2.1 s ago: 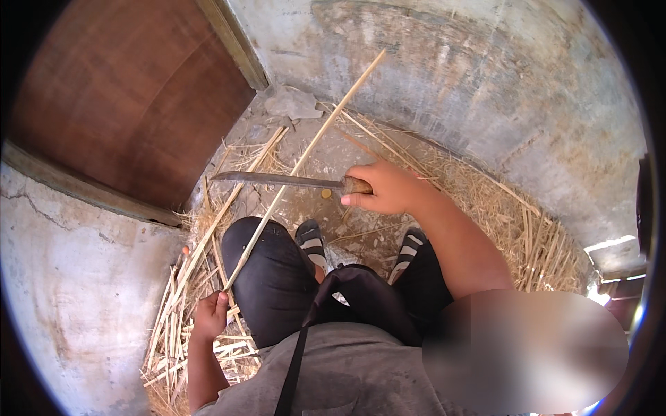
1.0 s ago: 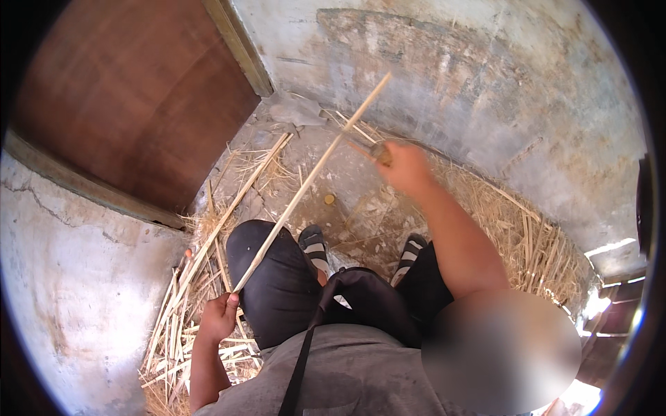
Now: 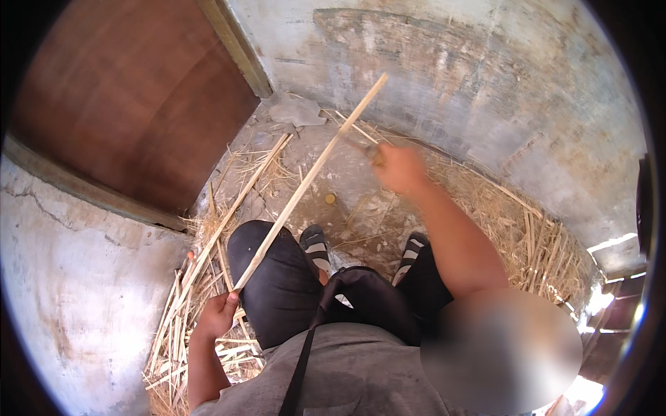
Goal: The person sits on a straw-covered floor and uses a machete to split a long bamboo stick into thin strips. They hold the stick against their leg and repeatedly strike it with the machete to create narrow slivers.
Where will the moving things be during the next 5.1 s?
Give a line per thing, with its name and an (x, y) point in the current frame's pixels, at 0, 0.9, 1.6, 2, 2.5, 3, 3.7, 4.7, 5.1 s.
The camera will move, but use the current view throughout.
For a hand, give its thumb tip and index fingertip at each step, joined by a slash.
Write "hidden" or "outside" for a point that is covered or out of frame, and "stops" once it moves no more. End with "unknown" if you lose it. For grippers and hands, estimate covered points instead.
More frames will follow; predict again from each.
machete with wooden handle: (347, 138) (375, 116) (317, 161) (350, 124) (350, 142) (337, 149) (351, 142) (352, 137) (336, 133)
right hand: (373, 167)/(375, 158) (386, 156)/(390, 147) (368, 179)/(365, 167) (379, 161)/(382, 154) (377, 170)/(379, 161) (373, 173)/(374, 167) (375, 170)/(374, 160) (374, 170)/(375, 163) (375, 174)/(373, 166)

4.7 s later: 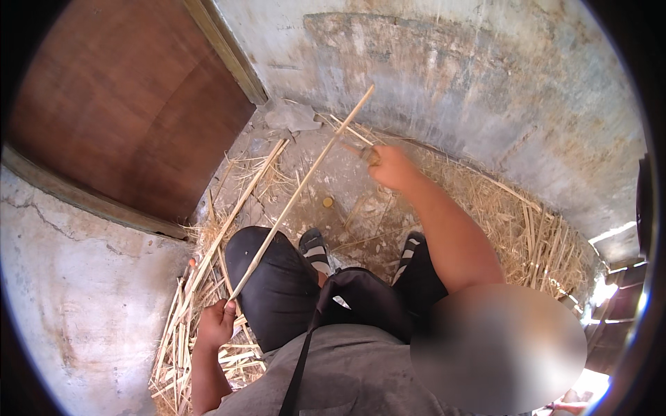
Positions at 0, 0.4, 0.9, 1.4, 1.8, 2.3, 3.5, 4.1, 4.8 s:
machete with wooden handle: (343, 140) (327, 137) (349, 127) (352, 107) (336, 139) (297, 175) (332, 168) (338, 130) (286, 225)
right hand: (367, 172)/(367, 165) (368, 176)/(365, 168) (374, 166)/(374, 159) (380, 157)/(381, 152) (371, 173)/(368, 164) (362, 183)/(362, 174) (366, 189)/(359, 176) (370, 173)/(368, 162) (351, 204)/(344, 194)

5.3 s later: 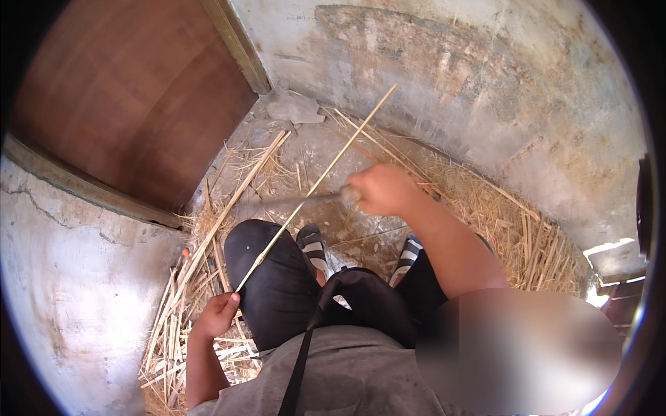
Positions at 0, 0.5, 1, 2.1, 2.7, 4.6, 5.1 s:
machete with wooden handle: (293, 202) (311, 180) (341, 160) (330, 167) (306, 184) (292, 195) (327, 160)
right hand: (365, 197)/(355, 186) (366, 189)/(361, 178) (380, 178)/(374, 168) (374, 182)/(367, 170) (368, 186)/(364, 177) (349, 200)/(352, 174) (350, 179)/(365, 170)

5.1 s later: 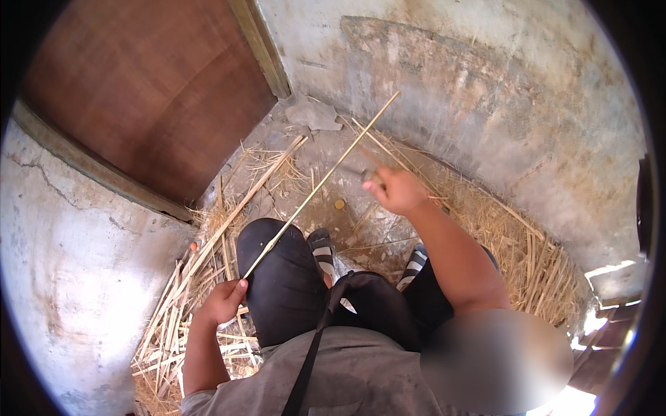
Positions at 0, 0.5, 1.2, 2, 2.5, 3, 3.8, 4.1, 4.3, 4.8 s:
machete with wooden handle: (341, 166) (348, 161) (358, 149) (306, 199) (289, 216) (290, 215) (371, 133) (297, 216) (381, 129) (386, 127)
right hand: (363, 187)/(377, 179) (366, 182)/(380, 175) (375, 175)/(390, 171) (346, 213)/(359, 200) (338, 221)/(350, 205) (340, 219)/(348, 205) (389, 158)/(393, 168) (344, 209)/(354, 203) (396, 156)/(399, 158) (400, 150)/(402, 158)

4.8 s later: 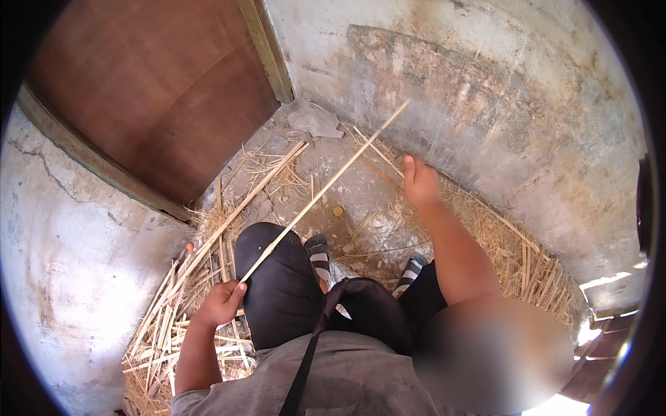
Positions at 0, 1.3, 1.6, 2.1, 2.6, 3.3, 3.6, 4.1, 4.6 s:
machete with wooden handle: (387, 137) (342, 166) (366, 157) (358, 162) (345, 169) (370, 163) (320, 208) (329, 200) (328, 203)
long bamboo strip: (308, 207) (313, 209) (311, 212) (308, 216) (306, 212) (309, 213) (311, 220) (310, 211) (312, 214)
right hand: (401, 160)/(402, 168) (368, 187)/(381, 187) (380, 177)/(390, 176) (375, 182)/(385, 185) (371, 187)/(381, 185) (381, 178)/(393, 180) (348, 210)/(361, 203) (353, 206)/(366, 198) (349, 213)/(360, 202)

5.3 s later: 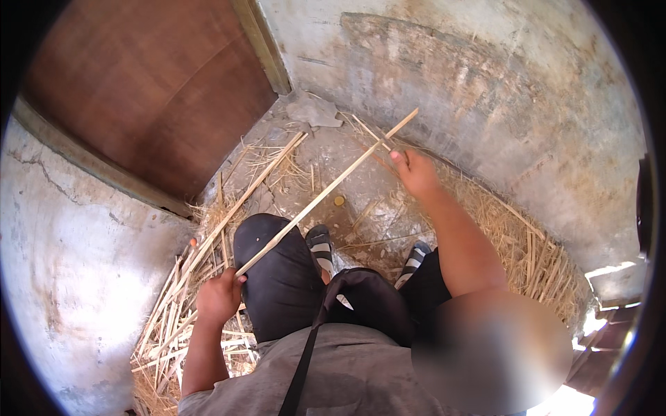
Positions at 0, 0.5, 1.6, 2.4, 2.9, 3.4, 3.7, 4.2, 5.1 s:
machete with wooden handle: (377, 133) (380, 114) (378, 113) (417, 84) (353, 105) (362, 96) (361, 89) (414, 68) (431, 61)
long bamboo strip: (309, 207) (310, 205) (308, 203) (266, 208) (270, 145) (321, 104) (329, 93) (376, 79) (161, 86)
left hand: (242, 279)/(233, 279) (244, 278)/(235, 278) (244, 276)/(232, 279) (204, 240)/(198, 239) (258, 147)/(261, 145) (321, 111)/(331, 106) (336, 110)/(364, 92) (388, 194)/(383, 187) (191, 237)/(200, 243)
right hand: (389, 154)/(399, 160) (391, 149)/(403, 156) (391, 152)/(403, 160) (417, 142)/(425, 140) (372, 167)/(373, 158) (367, 174)/(370, 156) (367, 173)/(372, 157) (388, 150)/(398, 146) (411, 128)/(420, 126)

